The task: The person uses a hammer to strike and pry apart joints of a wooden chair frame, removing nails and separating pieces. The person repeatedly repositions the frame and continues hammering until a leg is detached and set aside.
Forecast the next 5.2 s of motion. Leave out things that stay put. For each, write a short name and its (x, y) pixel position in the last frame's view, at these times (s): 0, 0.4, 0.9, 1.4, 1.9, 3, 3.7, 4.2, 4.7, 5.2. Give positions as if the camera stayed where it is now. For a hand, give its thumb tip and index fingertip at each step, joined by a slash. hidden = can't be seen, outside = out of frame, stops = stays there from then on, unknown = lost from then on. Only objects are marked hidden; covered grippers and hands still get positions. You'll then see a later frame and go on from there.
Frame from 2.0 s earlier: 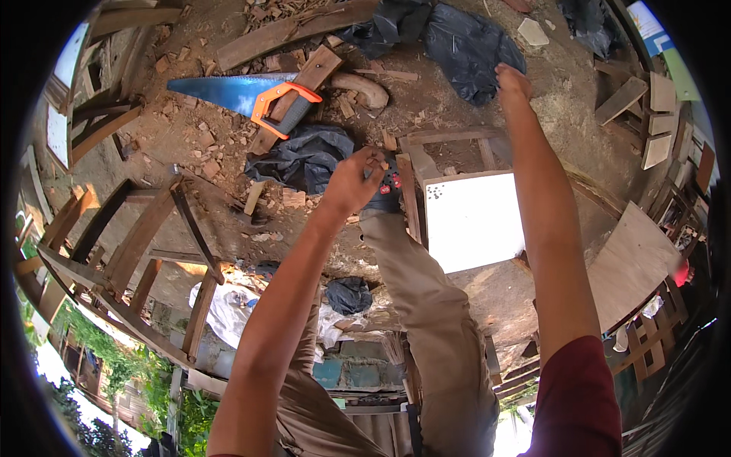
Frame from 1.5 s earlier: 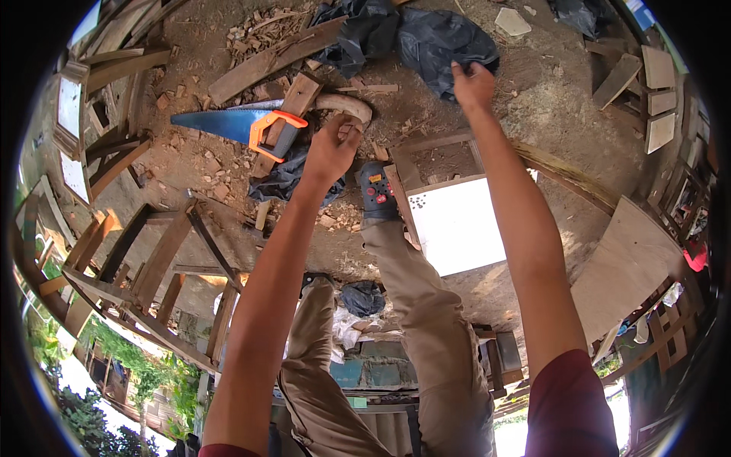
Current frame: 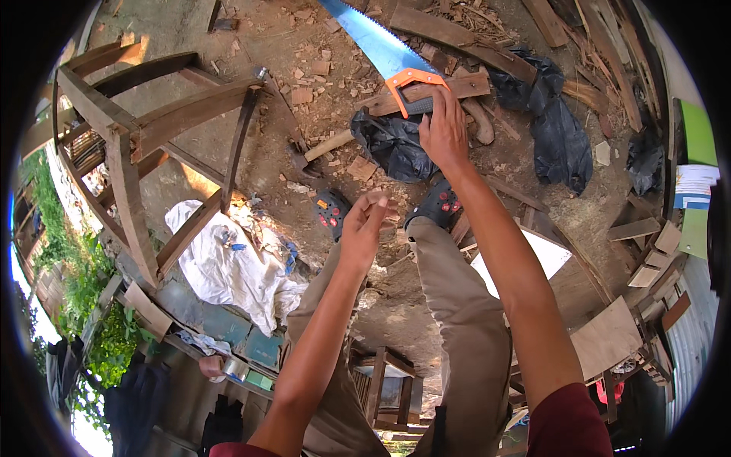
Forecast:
left hand: (383, 201)/(388, 198) (377, 192)/(384, 191) (362, 169)/(369, 168) (303, 128)/(305, 126) (310, 182)/(304, 160) (224, 221)/(203, 193) (227, 274)/(215, 259) (285, 235)/(287, 221) (258, 203)/(252, 183) (215, 262)/(210, 251)
right hand: (427, 118)/(436, 89) (451, 82)/(459, 72) (437, 85)/(453, 66) (450, 48)/(453, 21) (514, 64)/(524, 60) (345, 166)/(351, 158) (332, 174)/(332, 170) (291, 203)/(298, 204) (400, 102)/(414, 93) (343, 139)/(338, 129)

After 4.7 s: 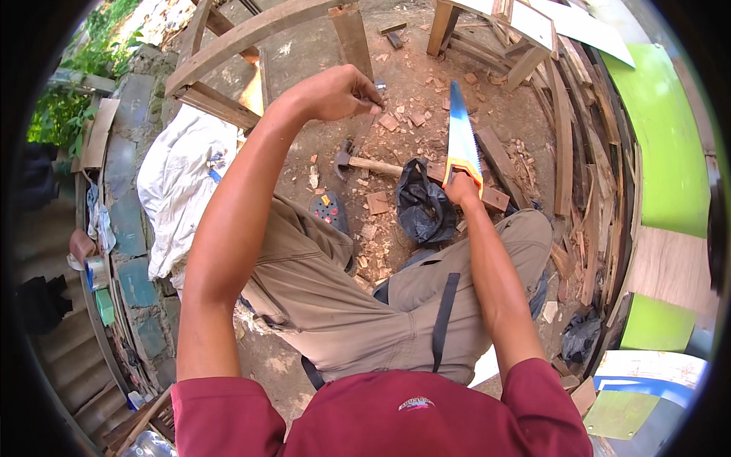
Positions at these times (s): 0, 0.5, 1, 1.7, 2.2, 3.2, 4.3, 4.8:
claw hammer with wooden handle: (368, 165) (365, 161) (362, 157) (351, 238) (198, 196) (183, 98) outside outside
long dark metal nail: hidden (307, 112) hidden hidden (203, 12) (204, 14) (209, 13) (211, 8)
left hand: (378, 113)/(381, 104) (316, 98)/(313, 93) (328, 75)/(324, 74) (177, 73)/(184, 73) (203, 10)/(207, 10) (206, 11)/(208, 12) (211, 9)/(212, 12) (212, 6)/(213, 8)
right hand: (443, 181)/(453, 185) (387, 172)/(390, 163) (381, 169)/(385, 167) (344, 254)/(352, 267) (181, 231)/(184, 247) (155, 133)/(157, 144) outside outside

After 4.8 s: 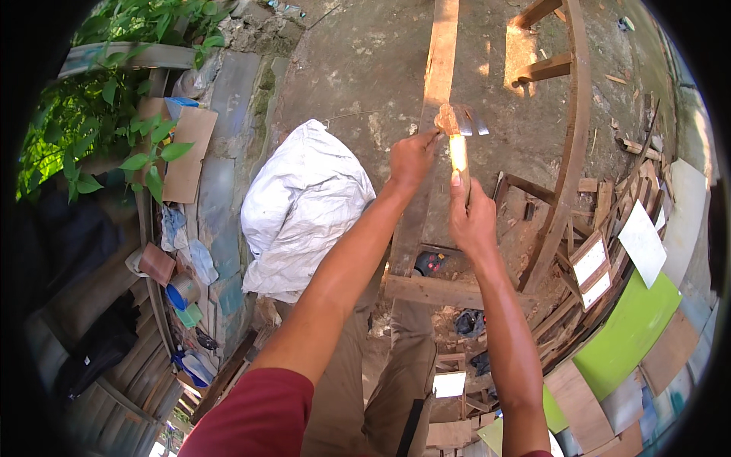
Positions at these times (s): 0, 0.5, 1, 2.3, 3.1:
claw hammer with wooden handle: (458, 151) (461, 156) (465, 161) (488, 185) (504, 208)
long dark metal nail: (435, 135) (436, 137) (436, 139) (416, 175) (412, 176)
left hand: (439, 138)/(436, 131) (440, 139)/(438, 133) (430, 141)/(426, 134) (416, 163)/(417, 183) (415, 163)/(415, 183)
right hand: (456, 178)/(457, 193) (455, 182)/(459, 196) (457, 186)/(460, 200) (462, 203)/(467, 206) (470, 218)/(467, 228)

